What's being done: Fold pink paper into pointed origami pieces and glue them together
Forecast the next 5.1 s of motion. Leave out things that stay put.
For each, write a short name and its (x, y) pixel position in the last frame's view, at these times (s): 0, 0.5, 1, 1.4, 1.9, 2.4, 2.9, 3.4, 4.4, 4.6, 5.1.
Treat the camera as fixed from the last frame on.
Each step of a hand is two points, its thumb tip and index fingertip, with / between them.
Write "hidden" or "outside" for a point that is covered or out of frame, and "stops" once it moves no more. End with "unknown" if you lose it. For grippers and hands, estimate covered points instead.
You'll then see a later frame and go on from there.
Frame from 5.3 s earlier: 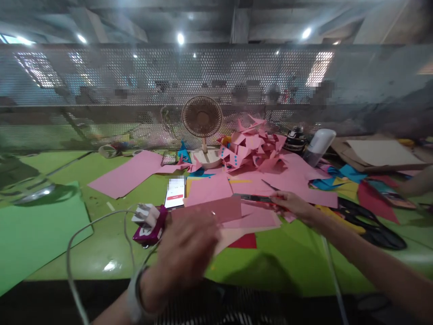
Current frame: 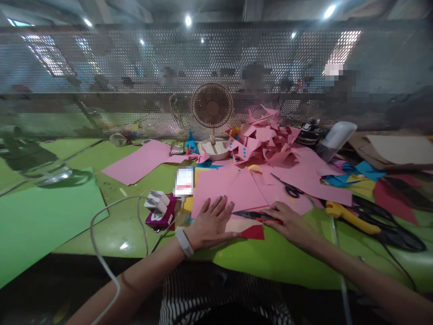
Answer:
red and black utility knife: (260, 217) (254, 216) (246, 217) (245, 220) (242, 219) (237, 220) (237, 222) stops
left hand: (235, 232)/(235, 203) (227, 235)/(228, 205) unknown
right hand: (266, 222)/(259, 213) (259, 220)/(252, 212) (253, 223)/(245, 215) (255, 225)/(247, 216) (249, 226)/(243, 215) (245, 227)/(238, 217) (244, 229)/(238, 217) stops

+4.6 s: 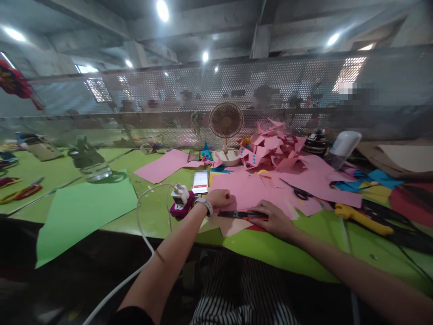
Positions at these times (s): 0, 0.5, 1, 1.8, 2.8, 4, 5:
red and black utility knife: (248, 216) (247, 216) (247, 214) (261, 209) (311, 190) (316, 196) (316, 196)
pink paper sheet: (239, 191) (239, 192) (240, 191) (241, 189) (241, 190) (244, 187) (229, 177)
left hand: (234, 201)/(228, 201) (233, 201)/(228, 201) (234, 200)/(228, 201) (233, 200)/(229, 196) (240, 205)/(230, 192) (241, 204)/(237, 185) (232, 183)/(237, 191)
right hand: (252, 221)/(248, 211) (252, 221)/(248, 211) (252, 220)/(248, 211) (269, 215)/(262, 207) (316, 198)/(313, 191) (295, 172)/(297, 166) (249, 171)/(251, 174)

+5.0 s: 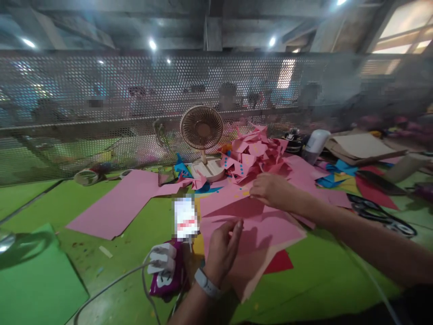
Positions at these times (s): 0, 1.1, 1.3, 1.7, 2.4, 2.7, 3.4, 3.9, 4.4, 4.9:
pink paper sheet: (231, 210) (255, 214) (255, 215) (251, 218) (254, 219) (254, 217) (256, 214) (256, 213) (258, 217) (257, 219)
left hand: (241, 223)/(246, 229) (254, 237)/(259, 236) (256, 233)/(254, 236) (238, 236)/(226, 244) (295, 279)/(272, 231) (294, 277)/(271, 231) (289, 272)/(272, 230) (286, 269)/(268, 230) (296, 274)/(269, 233) (273, 286)/(252, 238)
right hand: (253, 196)/(255, 199) (271, 236)/(270, 234) (268, 231)/(271, 231) (268, 229)/(271, 230) (267, 230)/(272, 231) (266, 230)/(272, 231) (297, 215)/(303, 217) (280, 264)/(260, 227) (295, 257)/(278, 222) (298, 255)/(283, 220)

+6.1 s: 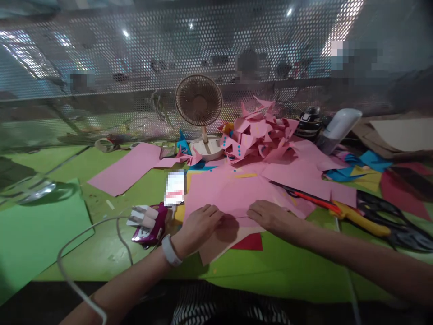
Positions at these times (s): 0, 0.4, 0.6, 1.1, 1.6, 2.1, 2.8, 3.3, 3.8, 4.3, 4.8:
left hand: (222, 221)/(223, 221) (218, 221)/(224, 219) (219, 217)/(223, 217) (220, 208)/(223, 207) (246, 239)/(241, 207) unknown
right hand: (261, 214)/(249, 217) (253, 217)/(251, 216) (252, 213)/(249, 215) (245, 208)/(249, 208) (245, 207)/(249, 209) (241, 209)/(248, 209) (268, 198)/(276, 204) (236, 227)/(234, 202) (242, 217)/(237, 206) (259, 202)/(263, 205) (263, 201)/(266, 201)

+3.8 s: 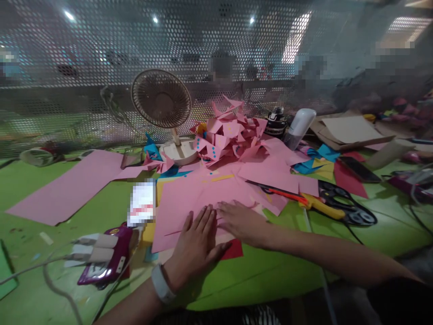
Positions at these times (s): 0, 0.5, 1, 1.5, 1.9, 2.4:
right hand: (221, 226)/(216, 214) (237, 206)/(242, 208) (241, 205)/(244, 203) (246, 204)/(248, 203) (248, 205)/(247, 202) (252, 204)/(252, 203)

